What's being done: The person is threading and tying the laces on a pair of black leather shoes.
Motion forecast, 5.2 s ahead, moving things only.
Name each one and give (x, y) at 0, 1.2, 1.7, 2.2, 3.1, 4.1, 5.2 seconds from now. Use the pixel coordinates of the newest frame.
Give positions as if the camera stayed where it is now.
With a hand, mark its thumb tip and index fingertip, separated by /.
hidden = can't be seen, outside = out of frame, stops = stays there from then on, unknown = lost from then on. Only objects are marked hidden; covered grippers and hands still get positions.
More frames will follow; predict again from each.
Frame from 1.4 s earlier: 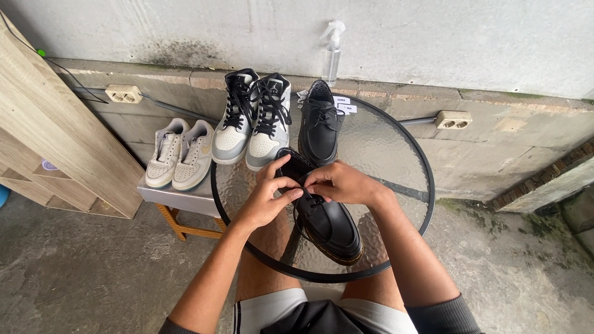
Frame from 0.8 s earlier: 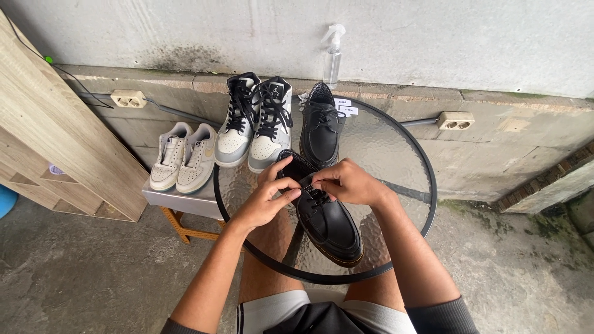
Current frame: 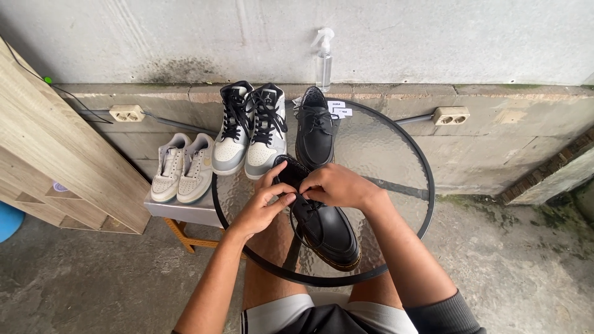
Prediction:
black shoelace: (307, 201) (304, 205) (310, 198) (317, 191) (313, 195) (317, 191) (328, 171)
left hand: (293, 196)/(297, 195) (295, 196)/(296, 197) (294, 196)/(297, 197) (293, 197)/(296, 197) (294, 196)/(296, 197) (309, 199)/(311, 177) (329, 169)/(337, 177)
right hand: (305, 195)/(298, 196) (306, 196)/(307, 195) (310, 192)/(301, 186) (321, 176)/(320, 175) (312, 188)/(317, 187) (321, 179)/(331, 180) (388, 117)/(372, 147)

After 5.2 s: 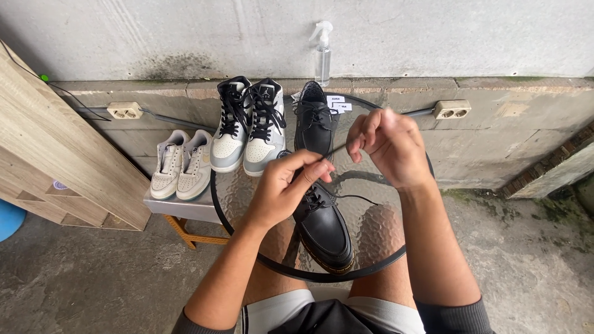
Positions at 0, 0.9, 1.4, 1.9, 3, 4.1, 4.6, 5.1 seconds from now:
black leather shoe: (318, 218) (318, 218) (318, 218) (318, 218) (314, 223) (318, 219) (324, 204) (323, 206)
black shoelace: (325, 167) (304, 182) (305, 167) (304, 169) (314, 200) (328, 202) (327, 192) (324, 192)
left hand: (325, 165)/(334, 174) (291, 124)/(307, 121) (298, 115)/(298, 101) (301, 108)/(306, 97) (309, 199)/(305, 180) (321, 201)/(337, 185) (333, 227)/(333, 174) (329, 221)/(328, 180)
right hand: (386, 112)/(370, 143) (374, 139)/(359, 170) (327, 114)/(325, 98) (328, 105)/(325, 96) (321, 184)/(317, 178) (333, 199)/(343, 200) (337, 198)/(341, 201) (340, 200)/(338, 196)

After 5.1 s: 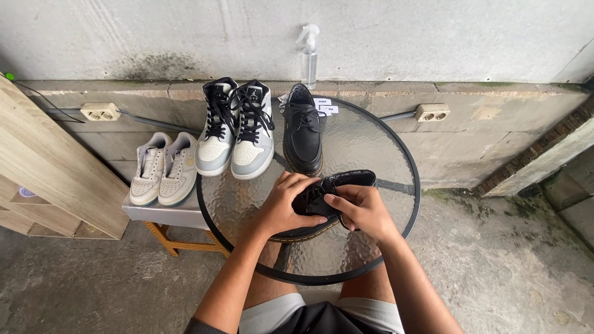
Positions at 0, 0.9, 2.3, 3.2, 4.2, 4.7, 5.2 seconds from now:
black shoelace: (316, 193) (336, 192) (326, 184) (324, 175) (337, 173) (343, 161) (342, 155)
left hand: (323, 221)/(320, 180) (314, 195)/(309, 178) (324, 138)/(318, 156) (324, 134)/(321, 106) (344, 125)/(345, 118) (360, 117)/(359, 110) (334, 97)/(348, 93)
right hand: (334, 200)/(331, 196) (363, 169)/(352, 186) (377, 145)/(378, 175) (363, 149)/(376, 132) (378, 126)/(380, 119) (348, 131)/(354, 128) (344, 135)/(343, 141)

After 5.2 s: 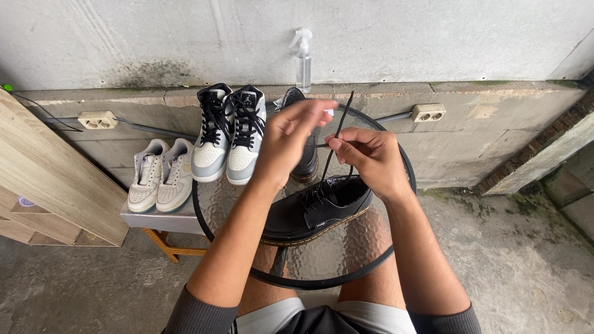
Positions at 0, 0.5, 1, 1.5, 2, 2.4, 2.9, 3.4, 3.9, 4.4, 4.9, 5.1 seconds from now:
black leather shoe: (316, 211) (316, 211) (316, 211) (316, 211) (316, 211) (316, 211) (308, 209) (306, 209) (306, 209) (304, 208) (303, 210) (304, 214)
black shoelace: (332, 160) (337, 164) (331, 176) (322, 182) (322, 188) (319, 195) (317, 192) (315, 192) (316, 191) (315, 192) (315, 193) (315, 197)
left hand: (320, 103)/(335, 98) (336, 161)/(337, 161) (325, 160)/(330, 147) (322, 142)/(323, 130) (318, 134)/(326, 130) (300, 150)/(312, 151) (311, 186)/(306, 185) (312, 176)/(304, 178) (311, 186)/(305, 186) (302, 182)/(297, 182) (304, 187)/(300, 193) (302, 190)/(297, 198)
right hand: (333, 139)/(332, 146) (334, 143)/(330, 151) (327, 161)/(324, 158) (330, 177)/(322, 173) (350, 212)/(346, 214) (342, 242)/(339, 244) (333, 202)/(338, 207) (315, 213)/(319, 219) (325, 205)/(326, 211) (329, 206)/(328, 212) (332, 206)/(332, 208) (334, 201)/(330, 202)

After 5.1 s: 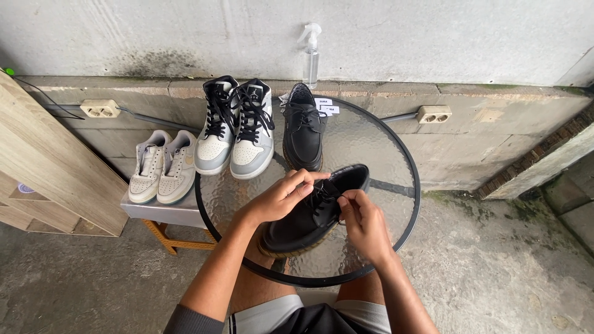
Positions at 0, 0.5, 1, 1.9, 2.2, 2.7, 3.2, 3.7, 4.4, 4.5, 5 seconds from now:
black leather shoe: (313, 212) (326, 213) (314, 243) (319, 238) (323, 227) (319, 216) stops
black shoelace: (324, 195) (326, 190) (316, 214) (322, 209) (331, 197) (328, 190) (330, 194) (326, 194) (329, 189) stops
left hand: (312, 186)/(306, 195) (307, 187)/(309, 193) (299, 204)/(301, 210) (308, 197)/(310, 201) (318, 184)/(320, 188) (316, 169)/(318, 172) (313, 171)/(313, 183) (301, 166)/(303, 174) (320, 173)/(331, 168) (320, 174)/(333, 169) (315, 169)/(322, 165)
right hand: (342, 199)/(338, 200) (339, 171)/(333, 179) (329, 197)/(324, 205) (340, 198)/(334, 203) (348, 191)/(344, 193) (350, 183)/(344, 186) (349, 193)/(347, 201) (331, 169)/(328, 185) (342, 173)/(332, 170) (338, 173)/(329, 168) (340, 167)/(332, 167)

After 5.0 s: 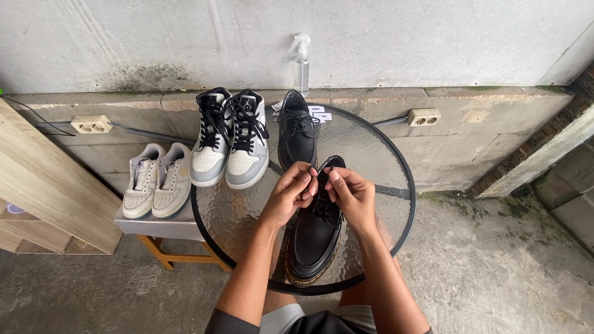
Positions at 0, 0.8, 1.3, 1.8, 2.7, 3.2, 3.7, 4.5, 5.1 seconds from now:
left hand: (309, 175)/(316, 171) (315, 184)/(314, 173) (326, 184)/(332, 172) (326, 187)/(331, 178) (330, 184)/(337, 192) (328, 192)/(332, 187) (326, 188)/(338, 181) (320, 178)/(320, 168) (312, 178)/(313, 173)
right hand: (334, 172)/(326, 172) (336, 180)/(331, 169) (333, 188)/(330, 178) (329, 176)/(328, 182) (342, 177)/(339, 185) (340, 182)/(337, 186) (335, 190)/(338, 188) (326, 193)/(331, 194) (338, 194)/(343, 197)

